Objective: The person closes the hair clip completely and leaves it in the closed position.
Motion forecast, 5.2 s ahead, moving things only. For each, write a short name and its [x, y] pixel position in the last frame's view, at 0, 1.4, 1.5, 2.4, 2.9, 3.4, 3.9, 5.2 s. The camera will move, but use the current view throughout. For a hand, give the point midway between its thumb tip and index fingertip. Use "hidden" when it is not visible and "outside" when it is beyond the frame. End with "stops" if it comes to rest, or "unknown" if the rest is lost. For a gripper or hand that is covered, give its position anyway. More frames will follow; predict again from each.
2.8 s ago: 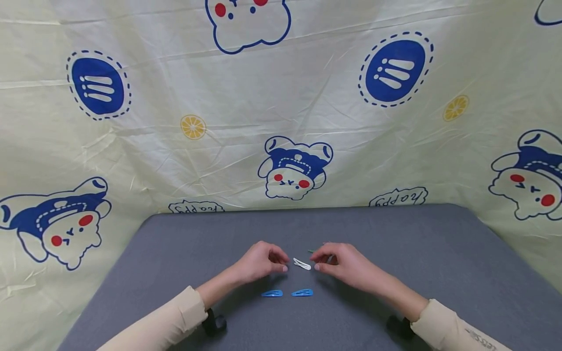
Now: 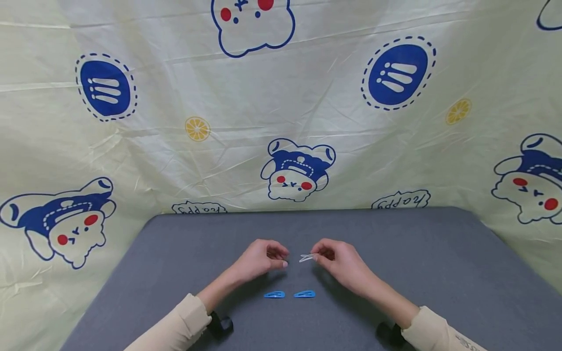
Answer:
white snap hair clip: [308, 257] [311, 278] [311, 279] [305, 284] [308, 288] stops
left hand: [298, 258] [300, 273] [302, 277] [312, 285] [314, 289] stops
right hand: [321, 256] [327, 275] [328, 276] [321, 284] [325, 284] [324, 285] [323, 282] [322, 290]

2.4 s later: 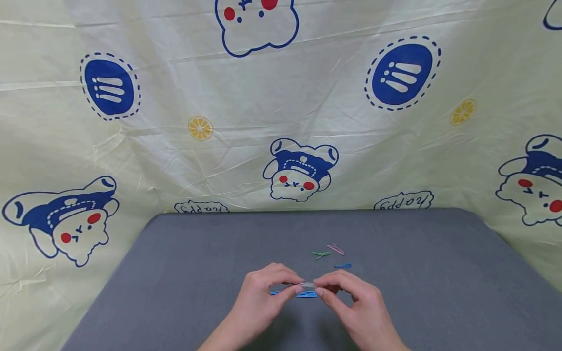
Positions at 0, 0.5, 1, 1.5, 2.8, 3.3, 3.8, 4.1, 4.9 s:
white snap hair clip: [307, 285] [310, 288] [309, 291] [309, 288] [311, 291] [316, 284] [326, 281] [332, 282] [337, 289]
left hand: [315, 285] [316, 290] [315, 289] [313, 286] [313, 290] [318, 283] [327, 282] [331, 283] [337, 290]
right hand: [324, 284] [327, 284] [326, 286] [325, 283] [324, 290] [331, 284] [340, 283] [345, 283] [350, 288]

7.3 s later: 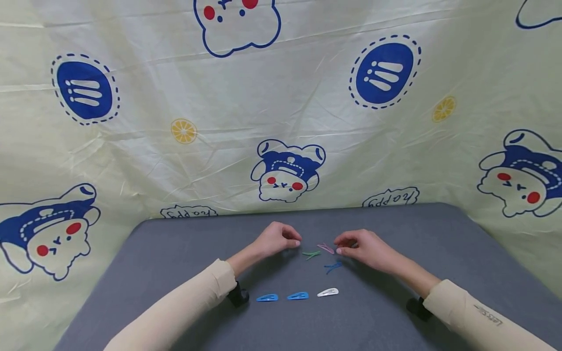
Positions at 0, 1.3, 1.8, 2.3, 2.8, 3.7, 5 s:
pink snap hair clip: [327, 249] [326, 250] [327, 246] [324, 241] [320, 241] [313, 249] [308, 278]
left hand: [310, 240] [312, 241] [310, 239] [307, 237] [302, 240] [298, 248] [300, 280]
right hand: [344, 245] [336, 249] [338, 244] [335, 241] [333, 241] [327, 247] [323, 274]

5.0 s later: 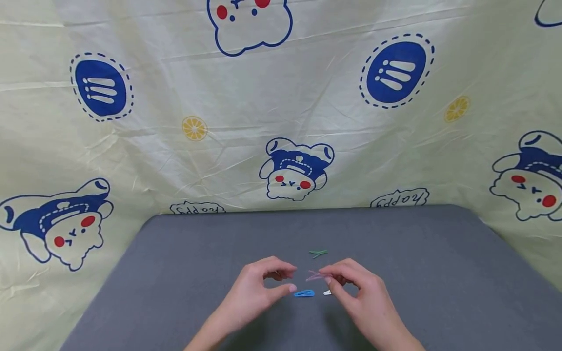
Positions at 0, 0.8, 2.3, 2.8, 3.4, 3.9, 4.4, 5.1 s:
pink snap hair clip: [316, 276] [310, 282] [307, 290] [309, 286] [308, 291] [297, 295] [281, 306] [274, 311]
left hand: [307, 278] [317, 283] [313, 286] [312, 284] [309, 290] [297, 295] [284, 305] [276, 310]
right hand: [331, 273] [326, 283] [324, 286] [324, 282] [321, 290] [310, 296] [295, 306] [288, 312]

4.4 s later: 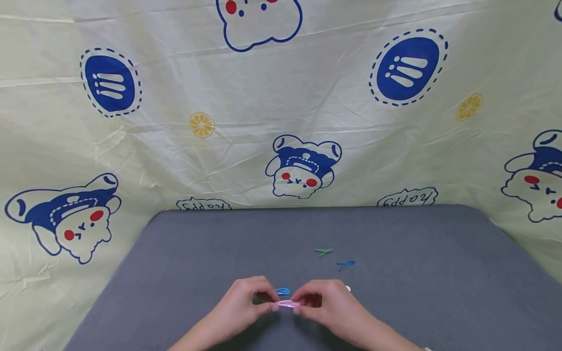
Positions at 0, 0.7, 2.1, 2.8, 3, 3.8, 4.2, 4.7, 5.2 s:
left hand: [289, 303] [282, 308] [281, 296] [307, 272] [310, 264] [316, 251] stops
right hand: [302, 305] [294, 310] [305, 311] [330, 279] [337, 266] [342, 251] [338, 248] stops

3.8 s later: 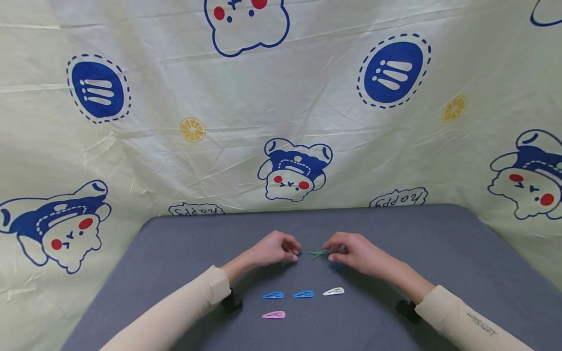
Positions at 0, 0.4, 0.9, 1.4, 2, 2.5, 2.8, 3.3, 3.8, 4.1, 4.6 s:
green snap hair clip: [318, 253] [318, 253] [318, 254] [318, 250] [322, 248] [319, 247] [314, 245] [312, 246] [310, 257] [313, 264] [312, 268]
left hand: [309, 253] [311, 248] [311, 250] [311, 249] [308, 245] [303, 242] [302, 243] [303, 249] [298, 258] [298, 264] [302, 269]
right hand: [335, 253] [331, 250] [330, 253] [331, 250] [334, 247] [331, 247] [326, 245] [324, 247] [324, 257] [327, 264] [325, 268]

